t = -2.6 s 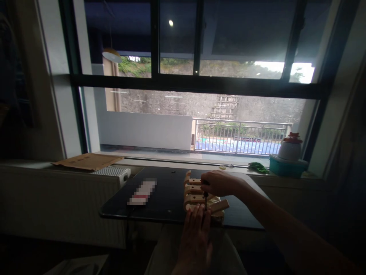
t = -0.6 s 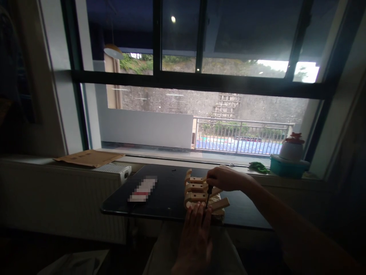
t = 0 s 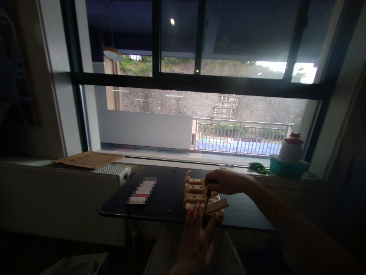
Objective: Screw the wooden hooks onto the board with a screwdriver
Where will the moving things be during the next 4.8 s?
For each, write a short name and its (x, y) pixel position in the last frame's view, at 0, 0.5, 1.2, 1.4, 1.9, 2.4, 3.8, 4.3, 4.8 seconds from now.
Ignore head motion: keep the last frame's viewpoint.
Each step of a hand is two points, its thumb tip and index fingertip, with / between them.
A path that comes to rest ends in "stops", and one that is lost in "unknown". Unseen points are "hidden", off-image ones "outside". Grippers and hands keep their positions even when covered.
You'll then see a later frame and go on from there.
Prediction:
left hand: (203, 240)/(216, 214) (203, 238)/(216, 216) (211, 240)/(214, 215) (209, 239)/(214, 214) (208, 241)/(214, 215) (207, 241)/(214, 214) (203, 241)/(214, 214) (205, 241)/(214, 214) (211, 240)/(214, 214)
right hand: (208, 187)/(206, 188) (204, 183)/(207, 185) (206, 182)/(209, 185) (205, 185)/(207, 185) (201, 182)/(206, 185) (202, 183)/(206, 186) (205, 184)/(206, 188) (205, 184)/(203, 185) (202, 181)/(206, 184)

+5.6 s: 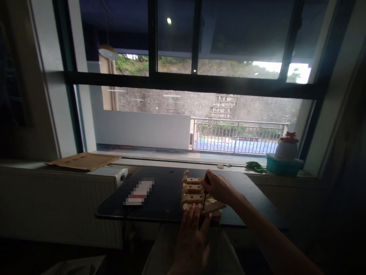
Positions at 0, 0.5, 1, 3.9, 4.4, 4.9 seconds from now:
black-handled screwdriver: (206, 192) (208, 193) (208, 192) (218, 244) (220, 249) (223, 264)
board with wooden hooks: (201, 196) (200, 197) (200, 196) (198, 211) (197, 216) (198, 218)
left hand: (200, 242)/(212, 214) (201, 237)/(210, 216) (189, 210)/(184, 204) (198, 242)/(197, 238) (196, 246)/(196, 240) (200, 247)/(199, 238)
right hand: (203, 181)/(205, 182) (207, 186)/(208, 185) (208, 185)/(208, 185) (221, 249)/(214, 241) (224, 258)/(215, 248) (228, 270)/(219, 267)

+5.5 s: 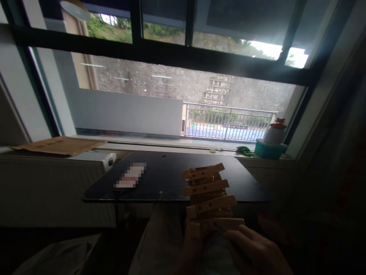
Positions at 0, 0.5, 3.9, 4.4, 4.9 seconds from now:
black-handled screwdriver: (230, 239) (234, 247) (224, 247) (224, 248) (218, 196)
board with wooden hooks: (209, 199) (213, 203) (213, 204) (205, 194) (195, 183)
left hand: (209, 221)/(205, 213) (208, 220)/(210, 215) (199, 221)/(203, 216) unknown
right hand: (233, 243)/(224, 240) (238, 250)/(226, 245) (228, 251)/(216, 244) (228, 254)/(212, 247) (215, 194)/(210, 199)

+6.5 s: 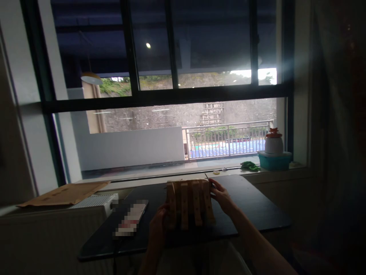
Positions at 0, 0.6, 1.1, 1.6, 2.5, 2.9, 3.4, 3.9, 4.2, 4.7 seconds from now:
black-handled screwdriver: (210, 182) (220, 200) (218, 203) (219, 205) (218, 205) (216, 202) stops
right hand: (209, 188)/(208, 180) (218, 202)/(218, 197) (217, 204)/(216, 201) (222, 211)/(217, 202) (220, 207)/(214, 204) (219, 206)/(213, 205) (218, 204)/(212, 203) (217, 204)/(212, 204) (217, 203)/(212, 202) (216, 199)/(213, 199)

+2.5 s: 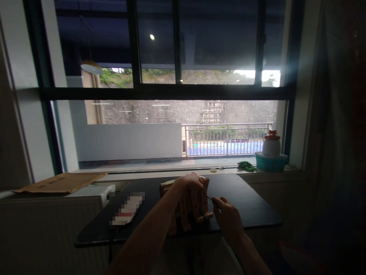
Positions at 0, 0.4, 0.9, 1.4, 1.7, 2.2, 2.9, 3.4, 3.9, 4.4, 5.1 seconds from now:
left hand: (204, 189)/(201, 190) (205, 189)/(202, 189) (207, 184)/(205, 180) (207, 188)/(205, 185) (207, 185)/(205, 180) (208, 188)/(205, 185) unknown
right hand: (216, 203)/(210, 200) (215, 202)/(209, 201) (214, 201)/(208, 199) (213, 200)/(208, 200) (213, 199)/(208, 198) (213, 196)/(209, 196) (212, 196)/(209, 196) (215, 199)/(212, 197) (216, 194)/(215, 195) (215, 196)/(213, 197) (215, 198)/(213, 197)

